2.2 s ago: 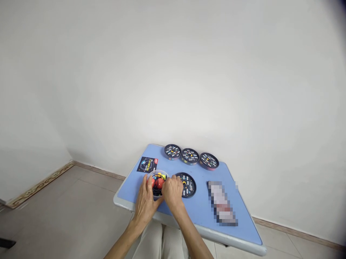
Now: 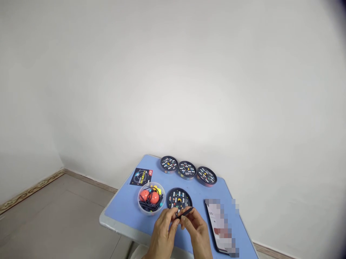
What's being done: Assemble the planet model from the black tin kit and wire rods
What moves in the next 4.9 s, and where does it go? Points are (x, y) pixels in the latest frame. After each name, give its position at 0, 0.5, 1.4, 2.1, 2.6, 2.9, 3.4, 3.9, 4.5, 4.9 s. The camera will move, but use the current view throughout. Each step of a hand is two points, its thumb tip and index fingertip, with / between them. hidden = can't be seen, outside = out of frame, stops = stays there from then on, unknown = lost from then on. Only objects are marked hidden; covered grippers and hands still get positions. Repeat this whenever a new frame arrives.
short black rod: (185, 212) (188, 197) (185, 200) (185, 200) (185, 202) stops
red plastic hemisphere: (154, 197) (154, 197) (154, 197) (154, 197) (154, 197) (154, 197) (154, 197) (153, 198) (154, 194) (159, 192)
left hand: (177, 218)/(181, 210) (176, 218)/(178, 208) (174, 220)/(179, 217) (180, 223)/(176, 202) (181, 223)/(177, 202) (182, 224)/(177, 201) (189, 227)/(179, 204) (141, 194)/(145, 192) (144, 194)/(146, 188) (144, 194)/(149, 189)
right hand: (181, 215)/(180, 215) (182, 197)/(183, 197) (184, 201)/(182, 204) (184, 203)/(182, 207) (183, 204)/(182, 210) (183, 208)/(182, 209) (191, 200)/(192, 200) (157, 197)/(153, 194) (159, 196)/(156, 190) (162, 196)/(159, 191)

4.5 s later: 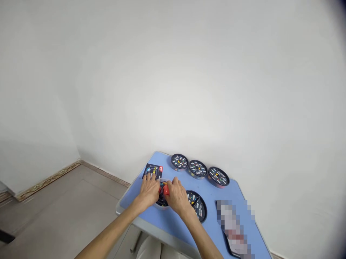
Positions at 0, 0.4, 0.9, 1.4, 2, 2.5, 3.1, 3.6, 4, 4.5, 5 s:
red plastic hemisphere: (159, 188) (160, 187) (161, 183) (161, 189) (163, 192) (165, 196) (167, 202) (166, 205) (166, 209) (166, 205) (166, 208)
red plastic hemisphere: (166, 190) (171, 189) (170, 184) (166, 188) (167, 192) (170, 196) (172, 201) (175, 203) (174, 206) stops
left hand: (156, 189)/(158, 183) (157, 189)/(161, 184) (161, 173)/(164, 184) (162, 181)/(164, 189) (165, 180)/(167, 193) (168, 188)/(169, 195) (172, 210)/(174, 193) (167, 205)/(175, 196) (166, 207)/(173, 198) (169, 215)/(171, 194) (171, 218)/(174, 197)
right hand: (171, 192)/(167, 187) (173, 193)/(170, 187) (167, 186)/(167, 178) (163, 193)/(164, 182) (163, 197)/(164, 185) (165, 201)/(166, 190) (174, 210)/(172, 193) (176, 211)/(173, 196) (174, 214)/(173, 199) (173, 217)/(172, 203) (172, 215)/(170, 203)

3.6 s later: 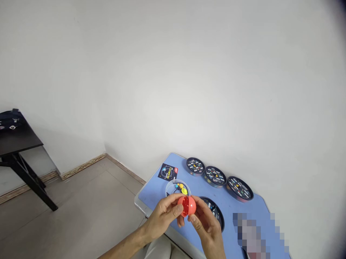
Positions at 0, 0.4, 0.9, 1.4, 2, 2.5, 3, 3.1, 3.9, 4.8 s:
red plastic hemisphere: (182, 206) (182, 210) (182, 206) (182, 209) (179, 213) (181, 221) (181, 211) (183, 213) (187, 225) (186, 224)
red plastic hemisphere: (191, 205) (190, 208) (191, 210) (189, 209) (186, 213) (185, 222) (187, 212) (189, 214) (193, 225) (192, 227)
left hand: (185, 205)/(191, 199) (183, 206)/(190, 200) (186, 215)/(188, 196) (187, 218)/(191, 199) (185, 220)/(192, 202) (181, 226)/(191, 205) (184, 214)/(187, 201) (185, 211)/(192, 210) (189, 211)/(190, 229) (189, 219)/(193, 227)
right hand: (193, 213)/(189, 197) (191, 215)/(189, 200) (190, 218)/(188, 205) (188, 216)/(186, 204) (185, 216)/(181, 212) (189, 209)/(185, 233) (200, 213)/(189, 218) (193, 222)/(192, 204) (188, 233)/(190, 208) (187, 233)/(185, 218)

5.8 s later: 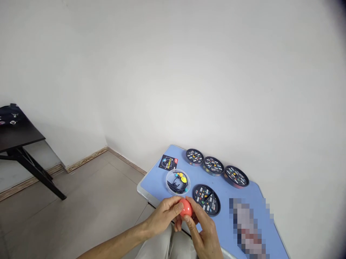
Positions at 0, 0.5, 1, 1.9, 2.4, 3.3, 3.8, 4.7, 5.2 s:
red plastic hemisphere: (182, 209) (181, 208) (180, 207) (184, 206) (183, 201) (183, 206) stops
red plastic hemisphere: (187, 209) (186, 209) (186, 207) (192, 206) (196, 202) (189, 206) (189, 206) (187, 208) (187, 205)
left hand: (185, 201)/(189, 210) (183, 197)/(188, 208) (183, 199)/(190, 205) (185, 214)/(189, 193) (187, 206)/(188, 191) (186, 200)/(191, 209) (183, 196)/(188, 208) (185, 194)/(186, 213) (185, 204)/(190, 197)
right hand: (186, 217)/(186, 197) (186, 219)/(182, 200) (185, 214)/(184, 196) (198, 202)/(186, 199) (198, 204)/(194, 190) (190, 213)/(186, 196) (191, 214)/(186, 198) (187, 214)/(183, 197) (186, 209)/(184, 195)

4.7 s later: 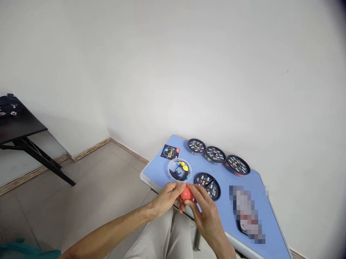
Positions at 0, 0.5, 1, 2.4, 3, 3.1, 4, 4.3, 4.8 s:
red plastic hemisphere: (184, 192) (183, 191) (185, 191) (185, 187) (185, 189) (185, 188) (185, 185) (187, 189) (196, 193)
red plastic hemisphere: (189, 194) (189, 191) (190, 191) (191, 189) (190, 189) (190, 190) (190, 187) (192, 190) (201, 194)
left hand: (187, 182)/(188, 198) (187, 190)/(192, 184) (188, 187)/(193, 190) (186, 184)/(193, 182) (189, 186)/(194, 183) (189, 187)/(194, 184) (185, 182)/(190, 178) (184, 179)/(191, 196) (197, 201)/(197, 182)
right hand: (188, 199)/(185, 184) (188, 194)/(186, 182) (188, 195)/(186, 184) (190, 195)/(190, 181) (188, 194)/(187, 182) (188, 193)/(186, 184) (189, 193)/(191, 178) (187, 196)/(189, 181) (205, 193)/(195, 197)

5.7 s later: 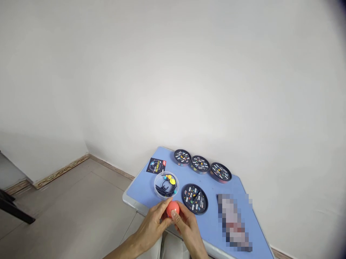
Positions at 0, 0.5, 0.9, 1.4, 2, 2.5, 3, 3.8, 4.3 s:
red plastic hemisphere: (170, 209) (169, 209) (171, 208) (169, 208) (162, 211) (161, 212) (161, 211) (162, 213) (155, 193)
red plastic hemisphere: (175, 209) (173, 208) (176, 208) (174, 209) (168, 211) (166, 211) (167, 211) (167, 213) (176, 199)
left hand: (172, 215)/(176, 197) (166, 213)/(173, 195) (168, 213)/(175, 194) (167, 215)/(174, 196) (162, 218)/(167, 200) (161, 217)/(165, 200) (162, 217)/(166, 199) (163, 219)/(167, 201) (157, 196)/(157, 184)
right hand: (171, 209)/(167, 211) (168, 209)/(165, 209) (172, 205)/(168, 211) (172, 206)/(168, 209) (165, 212)/(160, 206) (164, 210)/(161, 215) (166, 209)/(161, 215) (163, 212)/(159, 217) (176, 194)/(169, 198)

